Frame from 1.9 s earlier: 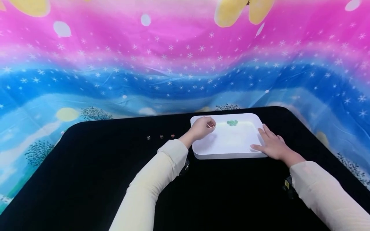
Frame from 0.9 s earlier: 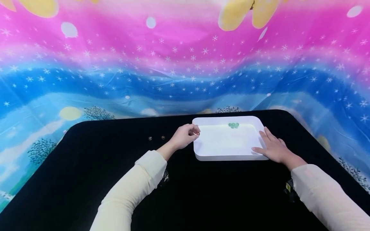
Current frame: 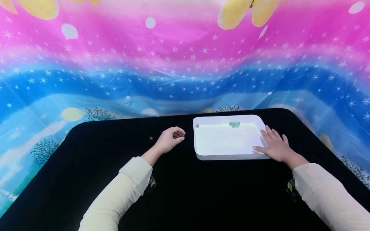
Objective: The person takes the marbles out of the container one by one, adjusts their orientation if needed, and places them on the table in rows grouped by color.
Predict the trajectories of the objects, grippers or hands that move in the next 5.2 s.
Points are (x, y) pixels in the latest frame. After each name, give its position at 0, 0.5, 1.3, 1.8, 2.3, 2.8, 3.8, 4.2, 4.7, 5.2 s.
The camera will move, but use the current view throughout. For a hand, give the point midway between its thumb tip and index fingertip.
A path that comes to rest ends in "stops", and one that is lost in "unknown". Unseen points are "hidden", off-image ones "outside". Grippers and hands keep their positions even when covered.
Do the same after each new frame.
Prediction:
amber glass marble: (183, 136) (175, 136) (153, 135) (144, 136) (140, 137) stops
left hand: (186, 136) (175, 137) (155, 135) (145, 137) (142, 138) (142, 138) (144, 129) (152, 127) (161, 127) (173, 126)

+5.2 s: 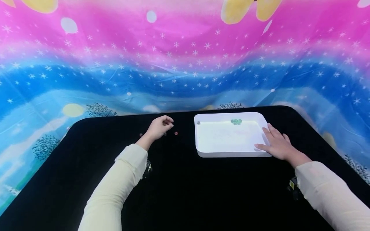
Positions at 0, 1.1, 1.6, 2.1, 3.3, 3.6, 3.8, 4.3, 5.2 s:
brownish glass marble: (198, 123) (198, 123) (198, 123) (199, 122) (199, 121) (198, 116) (197, 115) (192, 117) (172, 122)
left hand: (175, 124) (199, 119) (202, 120) (202, 121) (202, 120) (202, 116) (201, 115) (194, 117) (174, 122)

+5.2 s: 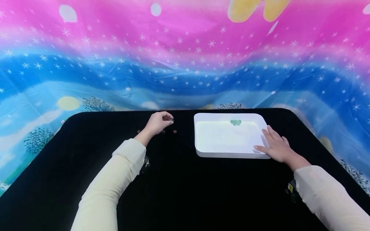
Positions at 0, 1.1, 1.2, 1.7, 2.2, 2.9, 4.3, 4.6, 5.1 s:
brownish glass marble: (172, 121) (145, 125) (142, 125) (134, 127) (130, 129) (127, 131) stops
left hand: (174, 120) (147, 124) (144, 124) (135, 126) (131, 129) (129, 130) (128, 127) (132, 121) (148, 119)

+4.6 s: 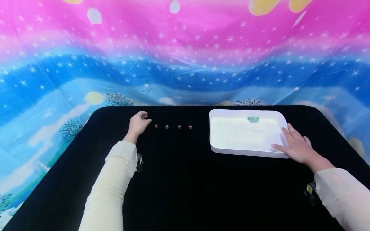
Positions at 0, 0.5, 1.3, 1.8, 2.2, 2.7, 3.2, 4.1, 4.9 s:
left hand: (150, 116) (165, 115) (196, 115) (210, 115) (218, 116) (227, 118) (237, 119) (249, 117) (256, 114)

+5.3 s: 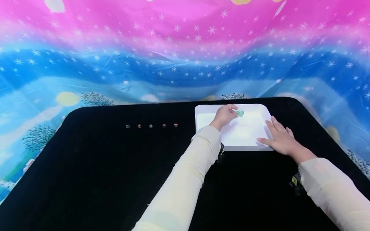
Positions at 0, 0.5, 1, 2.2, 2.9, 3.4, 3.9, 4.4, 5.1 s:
green glass marble: hidden hidden (234, 114) (236, 116) (237, 117) (235, 118) (237, 117) (231, 120) (216, 130)
left hand: (240, 112) (240, 114) (241, 116) (241, 117) (238, 120) (238, 118) (240, 118) (234, 121) (218, 131)

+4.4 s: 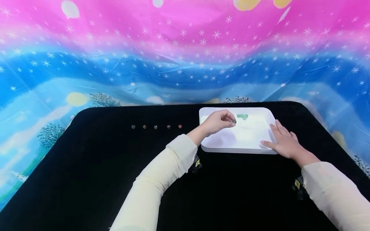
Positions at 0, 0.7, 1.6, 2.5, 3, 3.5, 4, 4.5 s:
green glass marble: (235, 122) (219, 131) (196, 135) (182, 142) (180, 140) (180, 143) stops
left hand: (238, 123) (222, 132) (198, 136) (184, 142) (182, 142) (183, 145) stops

